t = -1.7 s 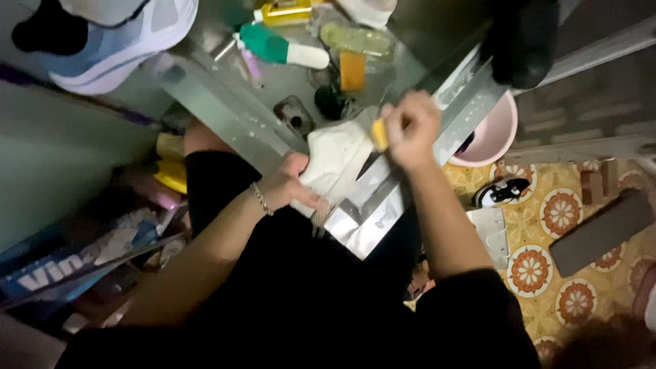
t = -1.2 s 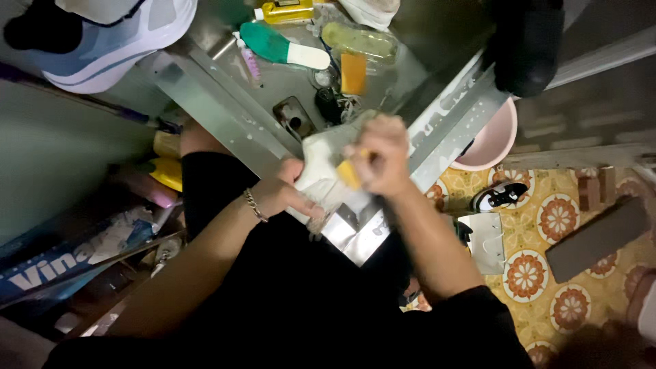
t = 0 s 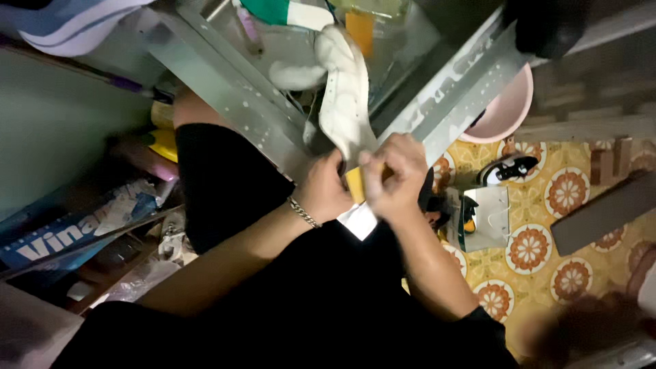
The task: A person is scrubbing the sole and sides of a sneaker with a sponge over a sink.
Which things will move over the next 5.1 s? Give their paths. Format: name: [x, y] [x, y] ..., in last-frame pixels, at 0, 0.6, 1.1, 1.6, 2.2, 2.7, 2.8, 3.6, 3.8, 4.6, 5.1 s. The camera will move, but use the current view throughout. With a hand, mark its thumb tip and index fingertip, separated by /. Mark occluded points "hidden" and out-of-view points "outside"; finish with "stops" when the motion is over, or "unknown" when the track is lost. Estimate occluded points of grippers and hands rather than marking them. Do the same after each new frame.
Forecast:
white sneaker: [345, 100] [348, 101] [351, 100] [346, 101] [351, 100] [348, 100] [351, 106] [337, 110] [317, 112] [304, 98] [323, 99]
yellow scrubbing brush: [358, 182] [381, 170] [371, 184] [365, 189] [376, 177] [361, 189] [392, 159] [458, 124] [462, 117] [413, 110] [384, 105]
left hand: [368, 183]/[349, 166] [378, 183]/[355, 159] [374, 184]/[355, 162] [370, 179]/[349, 161] [371, 171]/[355, 163] [366, 174]/[349, 162] [379, 184]/[355, 157] [365, 188]/[336, 151] [347, 158]/[319, 135] [326, 181]/[303, 150] [349, 178]/[322, 159]
right hand: [362, 150]/[373, 172] [395, 138]/[396, 157] [381, 154]/[388, 173] [366, 158]/[380, 177] [381, 146]/[389, 166] [358, 164]/[373, 175] [401, 130]/[407, 147] [483, 107]/[469, 107] [516, 94]/[458, 81] [342, 95]/[341, 72] [387, 105]/[383, 91]

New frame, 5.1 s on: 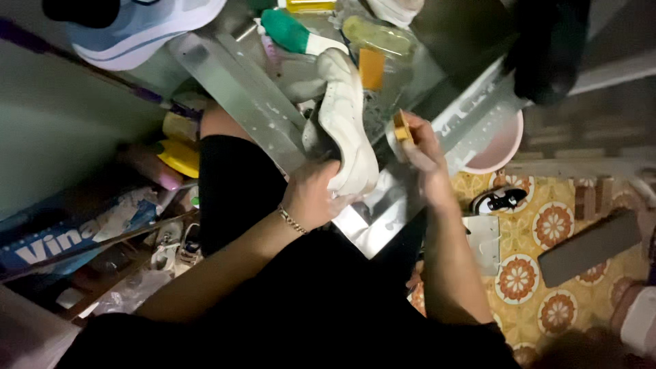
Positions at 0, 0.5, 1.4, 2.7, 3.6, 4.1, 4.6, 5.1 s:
white sneaker: [343, 123] [356, 135] [367, 145] [365, 142] [379, 152] [423, 164] [406, 153] [405, 154]
yellow scrubbing brush: [401, 133] [403, 189] [421, 174] [404, 194] [434, 177] [429, 181] [384, 198] [368, 208]
left hand: [362, 198]/[337, 178] [389, 200]/[378, 175] [406, 194]/[384, 170] [395, 192]/[379, 160] [396, 192]/[386, 158] [379, 176]/[419, 161] [346, 147]/[403, 157] [340, 163]/[397, 188]
right hand: [405, 134]/[399, 120] [421, 165]/[419, 183] [439, 150]/[432, 162] [428, 170]/[420, 185] [460, 153]/[449, 168] [462, 159]/[454, 184] [411, 178]/[415, 198] [387, 177]/[391, 197]

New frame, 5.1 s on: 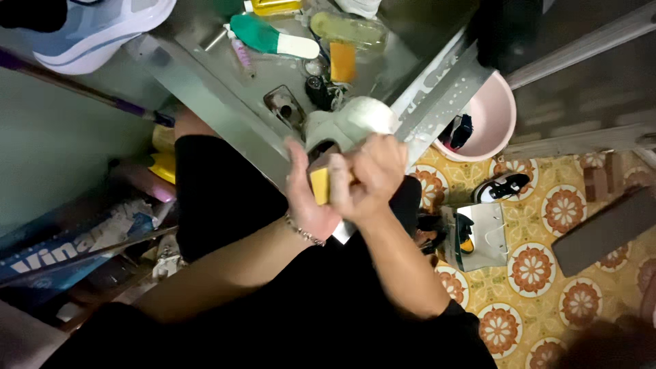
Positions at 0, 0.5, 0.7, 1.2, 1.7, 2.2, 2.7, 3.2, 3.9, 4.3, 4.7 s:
white sneaker: [351, 125] [351, 124] [352, 129] [348, 134] [337, 135] [339, 129] [329, 125] [324, 126] [296, 105] [269, 43] [278, 19]
yellow scrubbing brush: [322, 184] [348, 165] [379, 147] [386, 140] [376, 144] [374, 141] [354, 139] [339, 146] [403, 84] [410, 92] [418, 100]
left hand: [288, 141]/[347, 160] [333, 146]/[354, 148] [344, 143]/[357, 142] [342, 154]/[345, 150] [346, 143]/[344, 139] [349, 131]/[332, 126] [330, 135]/[315, 127] [324, 139]/[315, 125] [319, 140]/[282, 107] [307, 103]/[273, 76] [280, 35]/[261, 26]
right hand: [336, 150]/[345, 172] [379, 133]/[381, 162] [405, 117]/[397, 135] [414, 115]/[408, 139] [402, 110]/[398, 132] [399, 104]/[395, 128] [376, 102]/[378, 126] [356, 109]/[363, 135] [440, 63]/[396, 63] [287, 108]/[292, 90] [330, 136]/[329, 123]

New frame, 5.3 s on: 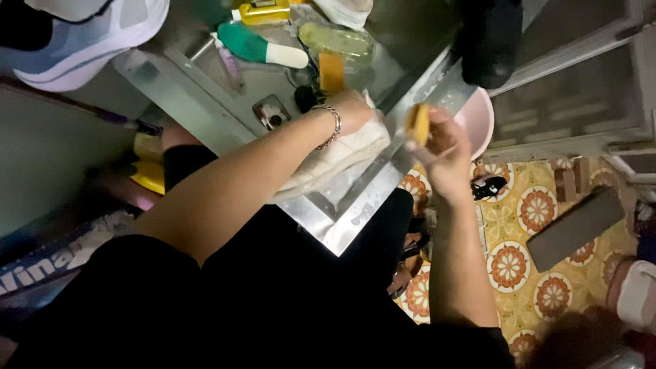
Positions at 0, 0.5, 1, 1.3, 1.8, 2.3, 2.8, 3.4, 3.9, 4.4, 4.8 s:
white sneaker: [338, 156] [332, 160] [331, 157] [324, 160] [323, 164] [332, 157] [315, 169] [322, 166] [339, 154] [327, 168] [339, 161]
yellow scrubbing brush: [417, 125] [396, 130] [394, 139] [378, 139] [368, 147] [402, 135] [348, 157] [368, 153] [404, 131] [372, 152] [404, 128]
left hand: [388, 120]/[363, 120] [369, 119]/[368, 125] [387, 113]/[356, 118] stops
right hand: [405, 143]/[419, 110] [379, 151]/[400, 111] [375, 148]/[397, 133] [360, 151]/[376, 137] [358, 157]/[378, 139] [383, 144]/[405, 131] [328, 178]/[348, 157] [352, 174]/[369, 152] [388, 143]/[405, 127] [357, 170]/[369, 160] [389, 139]/[406, 124]

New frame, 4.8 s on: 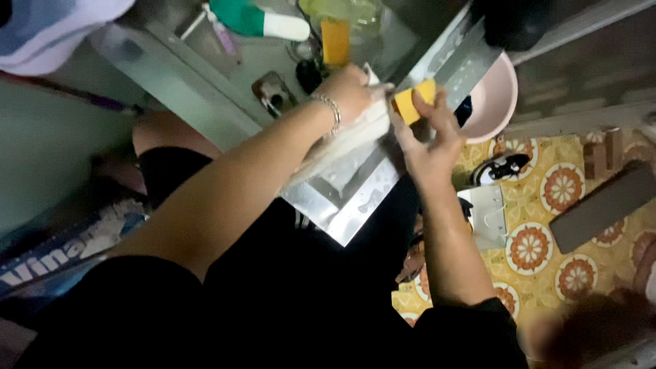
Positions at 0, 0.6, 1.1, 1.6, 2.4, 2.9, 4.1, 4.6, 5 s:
white sneaker: [343, 141] [338, 138] [326, 147] [329, 148] [335, 141] [315, 152] [320, 163] [314, 162] [320, 161]
yellow scrubbing brush: [414, 101] [414, 108] [373, 131] [388, 114] [413, 108] [361, 129] [347, 122] [333, 125] [347, 121]
left hand: [396, 86]/[363, 103] [384, 96]/[366, 103] [385, 99]/[366, 104] [385, 93]/[363, 104] [390, 85]/[360, 99] [377, 79]/[344, 93] [343, 101]/[333, 104] [352, 87]/[332, 112] [346, 102]/[332, 109]
right hand: [397, 115]/[416, 97] [385, 121]/[406, 102] [350, 148]/[366, 125] [364, 129]/[387, 112] [389, 122]/[410, 112] [341, 145]/[361, 129] [326, 144]/[347, 113] [311, 153]/[336, 115] [330, 143]/[347, 114]

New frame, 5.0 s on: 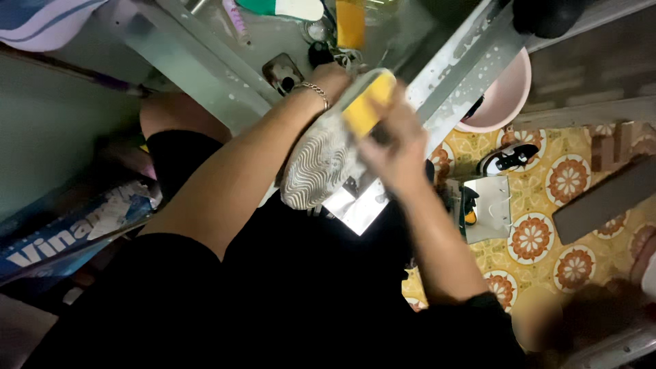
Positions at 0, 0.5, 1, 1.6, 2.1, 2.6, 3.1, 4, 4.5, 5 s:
white sneaker: [330, 146] [322, 146] [336, 137] [334, 137] [337, 136] [338, 135] [339, 138] [337, 137] [336, 140] [333, 140]
yellow scrubbing brush: [369, 104] [351, 108] [422, 82] [400, 106] [393, 99] [404, 85] [398, 106] [399, 109] [400, 95] [398, 83]
left hand: [359, 84]/[343, 91] [363, 65]/[340, 92] [368, 58]/[340, 89] [363, 64]/[340, 87] [349, 77]/[356, 74] [355, 76]/[353, 77] [354, 77]/[346, 87] [364, 66]/[372, 73] [359, 75]/[348, 86] [361, 75]/[351, 90]
right hand: [350, 127]/[370, 97] [329, 133]/[350, 98] [394, 103]/[420, 75] [378, 132]/[387, 100] [366, 128]/[388, 99] [383, 102]/[404, 86] [367, 125]/[395, 117] [368, 126]/[392, 123] [368, 111]/[402, 90] [364, 116]/[393, 93]

